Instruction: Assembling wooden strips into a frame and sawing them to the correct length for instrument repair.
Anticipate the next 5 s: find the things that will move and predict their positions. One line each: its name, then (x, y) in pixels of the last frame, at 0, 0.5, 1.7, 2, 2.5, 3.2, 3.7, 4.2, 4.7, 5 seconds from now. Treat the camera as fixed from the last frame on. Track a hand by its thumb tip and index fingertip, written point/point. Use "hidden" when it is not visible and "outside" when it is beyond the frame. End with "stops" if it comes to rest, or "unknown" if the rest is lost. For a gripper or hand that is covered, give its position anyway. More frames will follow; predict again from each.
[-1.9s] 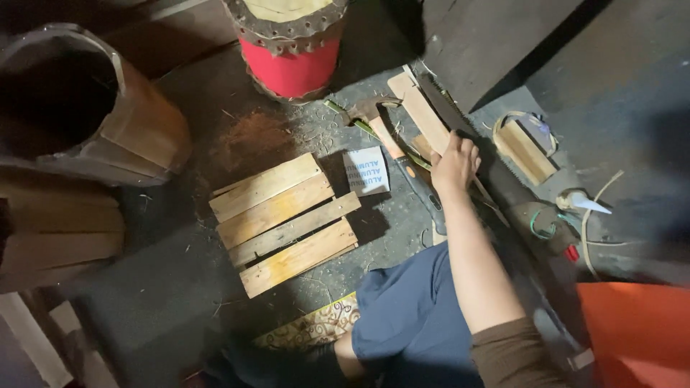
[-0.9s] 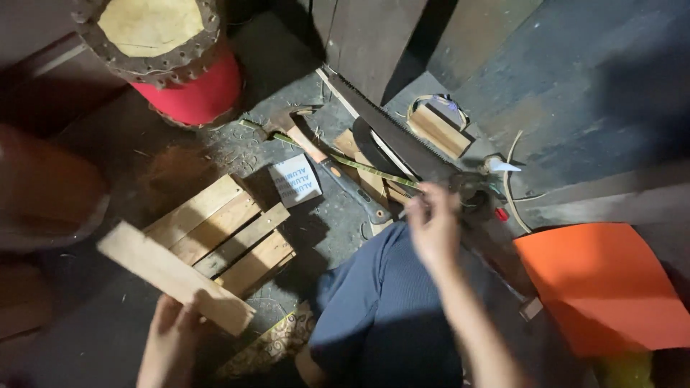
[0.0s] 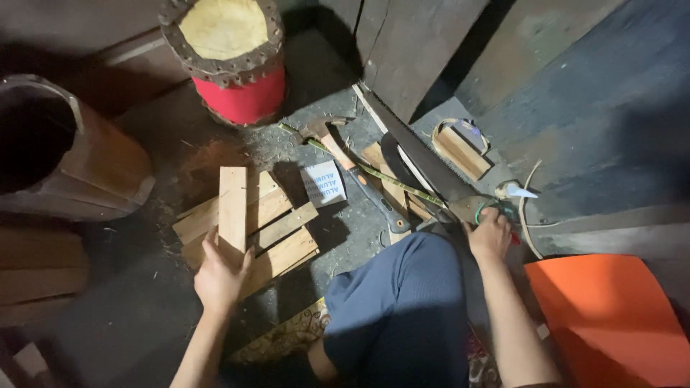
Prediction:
light wooden strip: (232, 224) (230, 221) (236, 223) (236, 225) (231, 243) (223, 242) (224, 240) (223, 239) (233, 237) (218, 240)
hand saw with wooden handle: (437, 172) (435, 175) (415, 167) (399, 188) (317, 257) (312, 270) (315, 270) (313, 275) (303, 270) (302, 263)
left hand: (252, 252)/(213, 231) (249, 253)/(213, 233) (249, 256)/(213, 233) (243, 266)/(215, 244) (217, 275)/(209, 257) (210, 261)/(204, 257) (210, 262)/(203, 257) (208, 261)/(201, 256) (197, 233)/(193, 241) (206, 226)/(174, 214)
right hand: (463, 223)/(487, 214) (478, 216)/(497, 203) (481, 226)/(477, 219) (481, 299)/(482, 273) (390, 321)/(391, 308) (381, 322)/(384, 308) (383, 322)/(387, 304) (375, 328)/(380, 307) (367, 336)/(369, 306) (370, 335)/(373, 306)

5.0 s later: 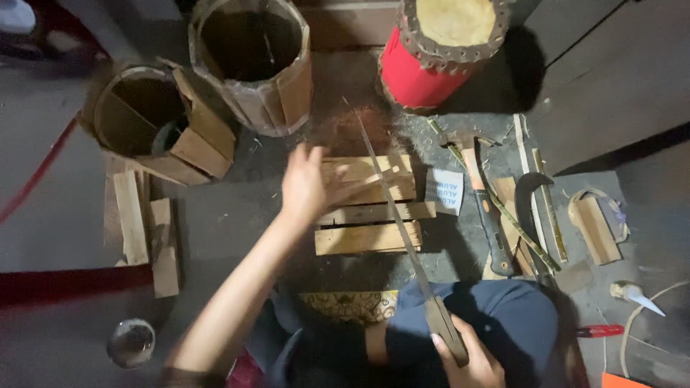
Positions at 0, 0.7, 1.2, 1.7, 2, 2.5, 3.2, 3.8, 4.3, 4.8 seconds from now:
light wooden strip: (343, 192) (327, 194) (327, 194) (334, 186) (336, 187) (332, 186) (330, 184) (330, 187) (329, 186) (335, 183)
hand saw with wooden handle: (410, 248) (403, 251) (397, 247) (403, 247) (404, 245) (411, 256) (407, 266) (404, 265) (405, 267) (406, 276)
slatted wooden platform: (367, 206) (355, 197) stops
left hand: (341, 175)/(324, 154) (358, 239)/(355, 216) (340, 197)/(325, 171) (345, 195)/(323, 152) (350, 195)/(322, 146) (349, 179)/(346, 173) (341, 178)/(343, 169) (341, 182)/(345, 172) (341, 184)/(345, 172) (337, 202)/(331, 171)
right hand: (438, 345)/(450, 320) (433, 340)/(442, 314) (430, 337)/(441, 313) (433, 340)/(445, 317) (433, 341)/(446, 317) (469, 371)/(455, 321) (432, 359)/(440, 322) (428, 363)/(438, 329) (429, 369)/(438, 333) (429, 371)/(439, 329)

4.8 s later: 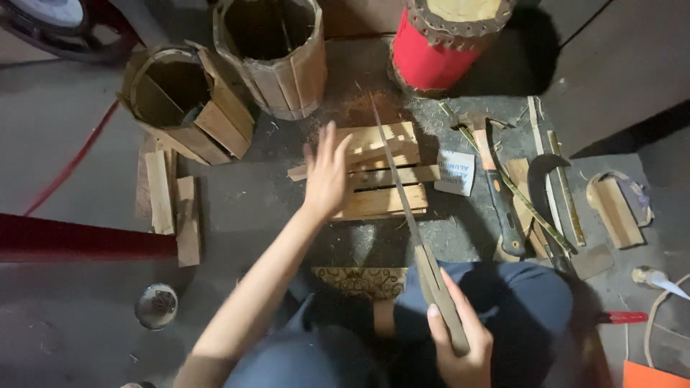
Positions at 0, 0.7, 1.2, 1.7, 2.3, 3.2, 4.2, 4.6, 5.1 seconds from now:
light wooden strip: (347, 158) (347, 158) (347, 158) (347, 158) (347, 158) (347, 158) (353, 139) stops
hand saw with wooden handle: (414, 228) (421, 244) (429, 266) (428, 253) (413, 228) (434, 204) (422, 204) stops
left hand: (352, 170)/(348, 139) (265, 344)/(268, 325) unknown
right hand: (433, 315)/(444, 278) (431, 311)/(443, 273) (436, 313)/(447, 271) (447, 304)/(452, 260) (440, 294)/(444, 255) (453, 287)/(466, 248) (442, 294)/(454, 262) (441, 292)/(452, 258) (434, 291)/(446, 272)

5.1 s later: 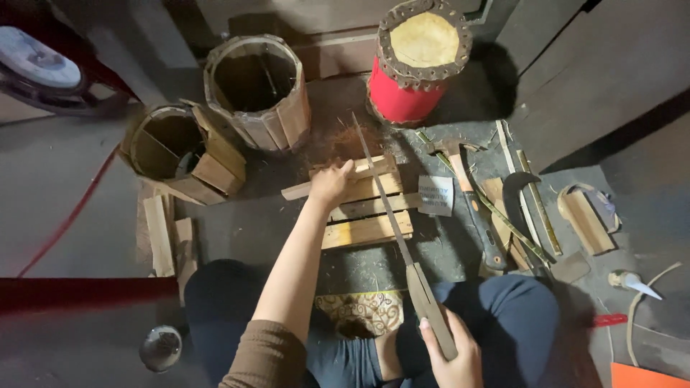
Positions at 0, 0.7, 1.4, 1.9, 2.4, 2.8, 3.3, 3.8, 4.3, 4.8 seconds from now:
hand saw with wooden handle: (403, 246) (401, 251) (406, 246) (398, 243) (399, 247) (397, 245) (393, 240) (395, 240) (392, 247) (389, 245)
right hand: (425, 329)/(435, 309) (423, 339)/(421, 332) (436, 334)/(431, 328) (426, 332)/(425, 321) (425, 334)/(423, 330) (423, 332)/(419, 328) (417, 322)/(415, 332) (419, 327)/(416, 327) (413, 334)/(408, 332) (409, 330)/(405, 335)

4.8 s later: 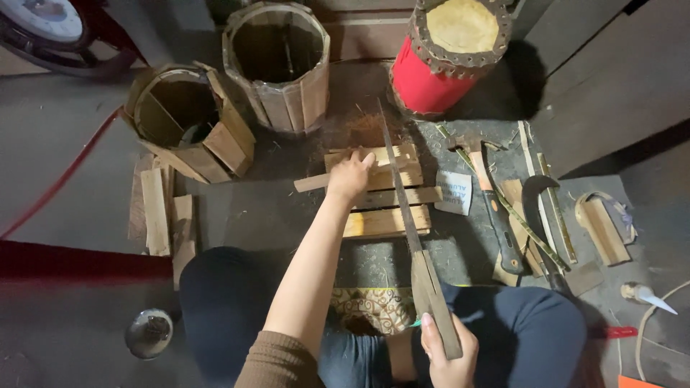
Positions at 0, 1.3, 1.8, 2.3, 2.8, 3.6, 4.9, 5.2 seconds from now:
hand saw with wooden handle: (412, 234) (412, 227) (410, 229) (411, 222) (412, 225) (411, 222) stops
right hand: (428, 322)/(422, 327) (426, 312)/(423, 316) (422, 316)/(421, 318) (423, 306)/(420, 310) (424, 307)/(420, 310) (423, 303)/(419, 307) (418, 296)/(416, 302) (421, 303)/(419, 306)

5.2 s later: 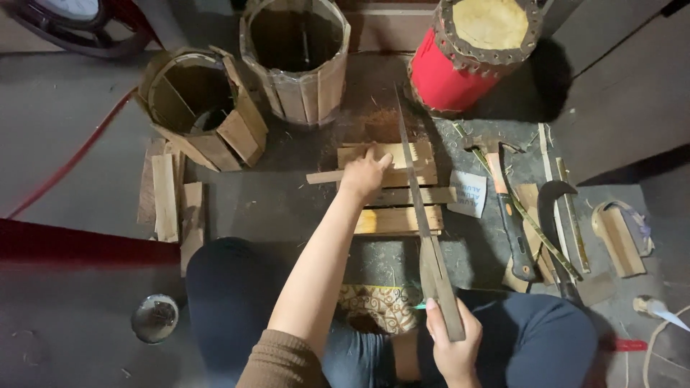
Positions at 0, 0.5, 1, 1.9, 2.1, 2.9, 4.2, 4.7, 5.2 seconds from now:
hand saw with wooden handle: (423, 221) (422, 219) (421, 216) (423, 229) (422, 225) (417, 214) (412, 219) (447, 197) (428, 251)
right hand: (430, 306)/(427, 310) (429, 302)/(428, 314) (427, 294)/(425, 302) (428, 315)/(426, 311) (431, 311)/(427, 313) (426, 296)/(426, 295) (406, 305)/(415, 319) (442, 317)/(439, 317) (443, 349)/(437, 342)

